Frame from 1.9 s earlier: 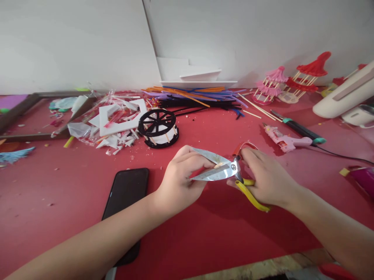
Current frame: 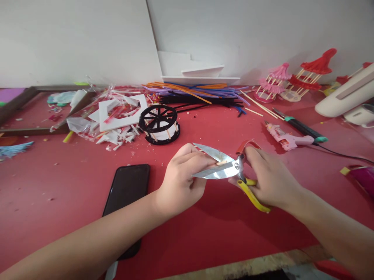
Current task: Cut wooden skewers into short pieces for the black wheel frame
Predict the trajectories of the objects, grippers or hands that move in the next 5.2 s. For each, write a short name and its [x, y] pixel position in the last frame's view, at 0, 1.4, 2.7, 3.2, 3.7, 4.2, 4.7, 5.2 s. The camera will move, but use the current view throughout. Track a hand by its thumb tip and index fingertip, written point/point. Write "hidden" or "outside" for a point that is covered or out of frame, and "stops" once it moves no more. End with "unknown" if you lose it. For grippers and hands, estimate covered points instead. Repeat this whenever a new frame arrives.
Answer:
scissors with red and yellow handles: [237, 166] [241, 171] [242, 139] [238, 143] stops
short wooden skewer piece: [219, 163] [222, 171] [201, 138] [222, 165] [224, 173] hidden hidden hidden
left hand: [203, 166]/[218, 172] [218, 175]/[214, 189] [200, 141]/[206, 150] [218, 171]/[220, 170] [216, 175]/[214, 178] [211, 182]/[210, 187] [215, 176]/[211, 182] [213, 178]/[212, 185]
right hand: [232, 175]/[249, 168] [235, 178]/[255, 170] [240, 154]/[253, 153] [237, 166]/[233, 157] [231, 177]/[236, 185] [232, 180]/[236, 190] stops

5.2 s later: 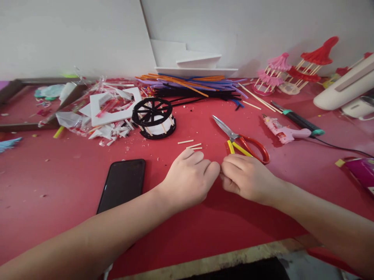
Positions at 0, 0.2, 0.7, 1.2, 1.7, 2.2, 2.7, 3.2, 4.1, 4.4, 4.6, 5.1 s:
short wooden skewer piece: hidden hidden [212, 153] [210, 151] [198, 143] [193, 140] [204, 146] [210, 161] stops
longer wooden skewer piece: [252, 105] [252, 105] [252, 105] [252, 105] [252, 105] [246, 103] [224, 139] [218, 152] [212, 150] [213, 154] [213, 155] [210, 160]
tiny wooden skewer offcut: hidden hidden [228, 153] [147, 68] hidden hidden hidden hidden hidden hidden hidden hidden
left hand: [209, 172]/[207, 179] [207, 165]/[204, 169] [215, 157]/[218, 155] [207, 154]/[209, 150] [197, 143]/[199, 143] [192, 134]/[195, 131] [203, 150]/[206, 141] [214, 159]/[209, 141] [215, 155]/[211, 139] [216, 158]/[211, 141] [216, 159]/[210, 142] [211, 155]/[207, 140]
right hand: [226, 173]/[230, 182] [222, 180]/[227, 191] [230, 156]/[233, 162] [148, 68]/[160, 83] [219, 62]/[216, 60] [241, 101]/[241, 98] [221, 137]/[219, 134] [220, 147]/[219, 144] [212, 182]/[213, 129] [211, 180]/[212, 133] [210, 180]/[211, 135] [209, 186]/[204, 142]

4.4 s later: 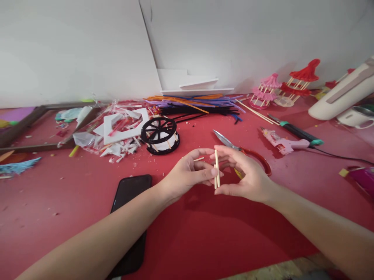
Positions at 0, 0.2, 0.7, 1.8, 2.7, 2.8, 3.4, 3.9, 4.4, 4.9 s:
longer wooden skewer piece: [217, 168] [217, 169] [215, 174] [229, 172] [219, 170] [217, 169] [220, 171] [219, 174] [209, 159] [212, 166]
left hand: [221, 172]/[215, 155] [220, 173]/[214, 156] [215, 169]/[210, 154] [213, 169]/[213, 157] [207, 176]/[215, 159] [207, 176]/[214, 159] [211, 178]/[213, 153] [207, 179]/[214, 158] [205, 169]/[212, 156] [205, 174]/[210, 175]
right hand: [216, 194]/[215, 148] [216, 194]/[214, 150] [215, 200]/[208, 156] [230, 175]/[224, 173] [218, 175]/[217, 174] [217, 175]/[216, 174] [219, 174]/[214, 178] [215, 179]/[212, 178] [224, 165]/[220, 151] [218, 169]/[212, 168]

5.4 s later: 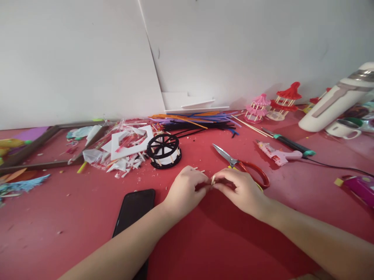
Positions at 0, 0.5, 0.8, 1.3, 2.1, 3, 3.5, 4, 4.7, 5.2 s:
scissors with red and yellow handles: [235, 163] [235, 163] [235, 163] [235, 163] [234, 163] hidden hidden [270, 202] [235, 179] [235, 179]
short wooden skewer piece: hidden hidden hidden hidden [213, 183] [220, 195] [224, 214] [225, 215] [217, 180] [218, 182]
longer wooden skewer piece: [213, 181] [214, 181] [213, 182] [214, 182] [214, 181] [218, 188] [221, 205] [222, 206] [210, 176] [212, 177]
left hand: [209, 186]/[210, 188] [206, 185]/[211, 171] [207, 188]/[212, 169] [210, 187]/[212, 173] [213, 188]/[211, 174] [225, 202]/[214, 187] [233, 225]/[219, 202] [233, 227]/[220, 202] [224, 183]/[215, 180] [225, 187]/[221, 181]
right hand: [217, 183]/[213, 181] [217, 184]/[214, 184] [216, 184]/[213, 185] [215, 185]/[212, 185] [243, 179]/[245, 170] unknown

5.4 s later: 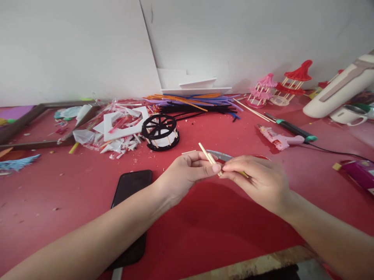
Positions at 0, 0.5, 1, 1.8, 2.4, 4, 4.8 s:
scissors with red and yellow handles: [233, 159] [233, 159] [233, 159] [233, 159] [233, 159] [233, 159] [239, 164]
short wooden skewer piece: [216, 163] [214, 167] [212, 166] [214, 171] [213, 169] [215, 170] [212, 169]
longer wooden skewer piece: [210, 159] [209, 162] [207, 161] [209, 168] [208, 164] [209, 165] [207, 162]
left hand: [224, 170]/[218, 164] [224, 173]/[217, 169] [221, 172]/[212, 167] [221, 175]/[208, 158] [222, 172]/[216, 173] [221, 170]/[216, 177] [220, 168]/[209, 171]
right hand: [227, 172]/[225, 174] [226, 174]/[223, 175] [226, 177]/[219, 179] [222, 179]/[217, 179] [216, 178]/[218, 188] [224, 178]/[222, 184] [265, 174]/[261, 170]

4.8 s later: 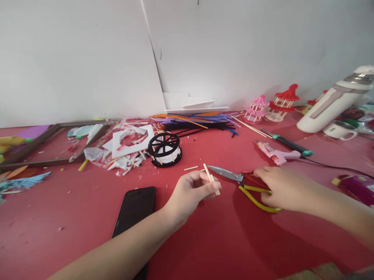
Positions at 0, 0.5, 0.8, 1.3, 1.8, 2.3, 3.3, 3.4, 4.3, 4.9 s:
scissors with red and yellow handles: [241, 180] [260, 178] [262, 185] [259, 192] [263, 195] [264, 195] [265, 197] [264, 197] [253, 167] [241, 170]
short wooden skewer piece: [216, 185] [218, 186] [221, 198] [221, 198] [224, 203] [225, 204] [225, 204] [225, 203] [219, 189] [207, 188]
longer wooden skewer piece: [211, 179] [214, 180] [218, 191] [219, 191] [222, 195] [223, 195] [223, 195] [223, 195] [220, 149] [212, 157]
left hand: [223, 185]/[212, 187] [226, 189]/[218, 190] [229, 197]/[220, 197] [230, 200]/[222, 201] [233, 206]/[224, 204] [233, 207]/[225, 204] [234, 208]/[226, 205] [234, 208]/[225, 205] [226, 190]/[218, 191] [207, 169]/[205, 164]
right hand: [268, 189]/[264, 186] [265, 188]/[285, 187] [272, 198]/[287, 197] [270, 209]/[285, 198] [275, 211]/[291, 200] [275, 213]/[291, 201] [277, 218]/[290, 209] [276, 217]/[291, 208] [251, 182]/[271, 183] [240, 180]/[251, 174]

